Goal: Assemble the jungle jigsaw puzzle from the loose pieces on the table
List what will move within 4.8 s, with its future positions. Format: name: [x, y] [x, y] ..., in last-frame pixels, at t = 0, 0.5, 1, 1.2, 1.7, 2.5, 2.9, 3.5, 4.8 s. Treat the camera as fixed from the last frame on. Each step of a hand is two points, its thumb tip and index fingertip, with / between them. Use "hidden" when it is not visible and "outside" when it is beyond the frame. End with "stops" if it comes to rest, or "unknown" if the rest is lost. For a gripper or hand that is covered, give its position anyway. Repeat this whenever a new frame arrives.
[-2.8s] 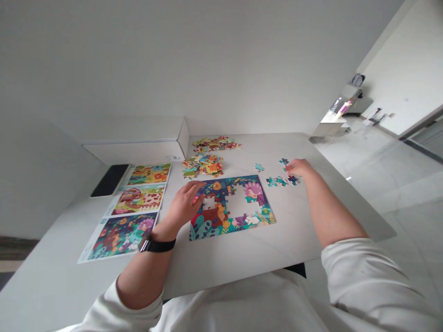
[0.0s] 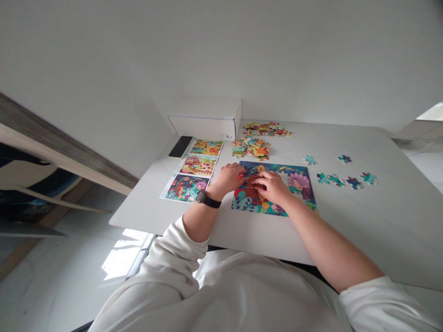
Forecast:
reddish-brown puzzle piece: [248, 187] [248, 187] [249, 187] [249, 186] [249, 187] [250, 184] [258, 182] stops
left hand: [244, 179]/[246, 173] [244, 180]/[246, 173] [245, 179]/[246, 173] [246, 179]/[246, 172] [246, 179]/[245, 172] [245, 177]/[245, 172] [241, 169]/[243, 165] [259, 182]/[259, 176] [253, 176]/[252, 169]
right hand: [256, 187]/[250, 185] [257, 186]/[251, 186] [255, 189]/[251, 188] [256, 189]/[251, 188] [255, 190]/[251, 187] [254, 193]/[250, 188] [283, 167]/[276, 163] [305, 179]/[298, 175] [345, 168]/[341, 161]

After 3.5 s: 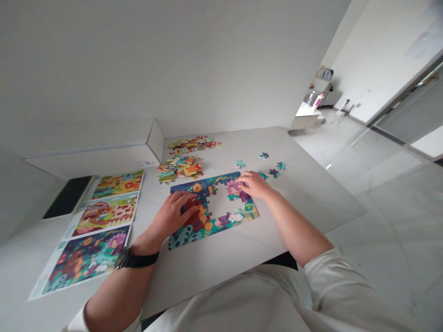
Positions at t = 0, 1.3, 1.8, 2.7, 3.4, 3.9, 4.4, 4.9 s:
light turquoise puzzle piece: [240, 163] [240, 163] [240, 163] [242, 162] [226, 189] [216, 196] [215, 202] [219, 203]
left hand: [196, 206]/[196, 198] [186, 202]/[186, 193] [189, 201]/[188, 195] [180, 201]/[184, 194] [191, 201]/[192, 195] [212, 200]/[209, 196] [212, 203]/[208, 197] [207, 202]/[206, 193]
right hand: [240, 184]/[234, 183] [264, 165]/[261, 160] [254, 174]/[251, 171] [246, 169]/[242, 164] [228, 190]/[232, 183] [219, 199]/[223, 192] [215, 203]/[221, 196] [220, 205]/[223, 197]

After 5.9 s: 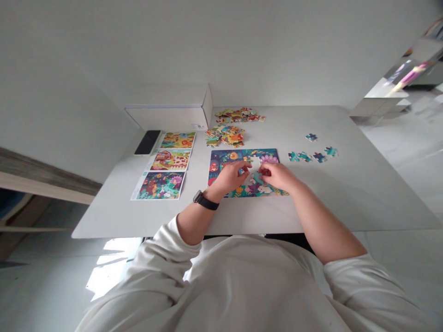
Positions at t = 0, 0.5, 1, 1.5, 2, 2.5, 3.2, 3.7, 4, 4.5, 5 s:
light turquoise puzzle piece: [248, 180] [249, 180] [255, 180] [256, 179] stops
teal patterned puzzle piece: [305, 157] [305, 157] [305, 157] [305, 157] [305, 157] [305, 157] [303, 156] [277, 138] [258, 157] [250, 162] [250, 163]
left hand: [246, 173]/[251, 168] [251, 181]/[251, 174] [252, 182]/[253, 171] [252, 183]/[254, 178] [252, 183]/[254, 179] [250, 170]/[253, 171] [248, 167]/[250, 169] [243, 157]/[240, 154] [243, 157]/[240, 155] [248, 161]/[243, 163] [247, 161]/[242, 163]
right hand: [261, 178]/[259, 175] [261, 178]/[258, 175] [261, 181]/[258, 176] [260, 181]/[257, 176] [260, 176]/[257, 177] [311, 151]/[308, 148] [307, 156]/[308, 153] [280, 142]/[282, 140] [261, 160]/[264, 157] [253, 167]/[256, 163] [254, 163]/[254, 160]

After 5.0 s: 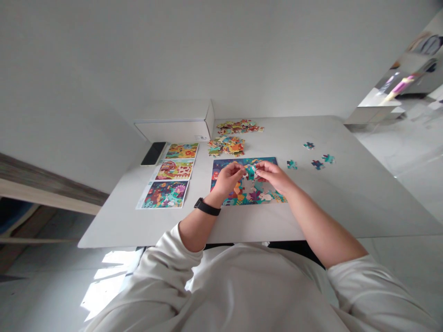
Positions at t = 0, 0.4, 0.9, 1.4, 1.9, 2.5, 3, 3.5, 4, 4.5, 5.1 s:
teal patterned puzzle piece: [251, 172] [251, 174] [248, 182] [248, 185] stops
left hand: [248, 169]/[243, 171] [250, 174]/[246, 175] [244, 180]/[245, 180] [244, 184]/[244, 183] [243, 184]/[243, 181] [243, 186]/[244, 181] [244, 191]/[244, 185] [243, 185]/[243, 185] [248, 172]/[250, 172] [263, 169]/[262, 167] [257, 167]/[255, 164]
right hand: [254, 171]/[254, 169] [252, 175]/[253, 172] [250, 184]/[250, 181] [250, 187]/[250, 184] [252, 186]/[250, 184] [256, 182]/[252, 181] [253, 189]/[250, 187] [252, 188]/[251, 186] [262, 174]/[259, 173] [325, 150]/[322, 145] [324, 161]/[326, 158]

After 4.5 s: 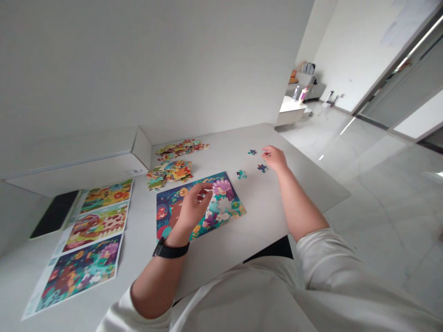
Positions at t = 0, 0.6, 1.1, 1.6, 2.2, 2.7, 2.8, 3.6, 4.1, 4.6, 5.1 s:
turquoise puzzle piece with purple tip: [266, 155] [269, 162] [269, 165] [246, 157] [202, 192] [203, 193] [203, 193] [209, 193] [220, 201] stops
left hand: [212, 192]/[212, 189] [205, 192]/[204, 188] [204, 192]/[203, 189] [204, 191]/[202, 188] [202, 188]/[199, 195] [201, 187]/[199, 194] [199, 186]/[198, 193] [211, 195]/[207, 196] [209, 198]/[209, 195] [212, 205]/[215, 202] [215, 212]/[220, 208]
right hand: [264, 156]/[261, 152] [268, 164]/[269, 161] [267, 168]/[271, 165] [248, 153]/[251, 152] [207, 192]/[212, 188] [208, 192]/[214, 188] [209, 191]/[215, 187] [214, 194]/[216, 188] [223, 202]/[225, 197] [224, 203]/[226, 198] [227, 202]/[227, 200]

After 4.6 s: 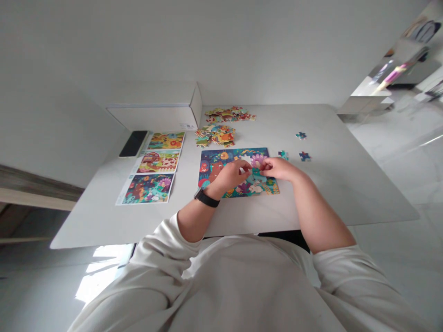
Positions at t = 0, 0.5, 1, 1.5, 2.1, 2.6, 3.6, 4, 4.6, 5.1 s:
dark blue and purple puzzle piece: [305, 156] [305, 156] [305, 156] [305, 156] [305, 156] [305, 156] [304, 156] [304, 153] [256, 157] [246, 164]
left hand: [248, 174]/[251, 172] [249, 181]/[254, 179] [248, 182]/[253, 184] [249, 183]/[253, 186] [258, 187]/[261, 182] [259, 189]/[261, 184] [236, 150]/[235, 150] [227, 146]/[226, 146] [224, 145]/[221, 145] [247, 163]/[242, 166]
right hand: [258, 176]/[261, 172] [261, 176]/[262, 175] [261, 177]/[263, 175] [261, 176]/[265, 174] [262, 176]/[264, 173] [263, 177]/[263, 174] [303, 160]/[303, 154] [302, 154]/[306, 150] [252, 161]/[254, 153] [247, 166]/[247, 160]

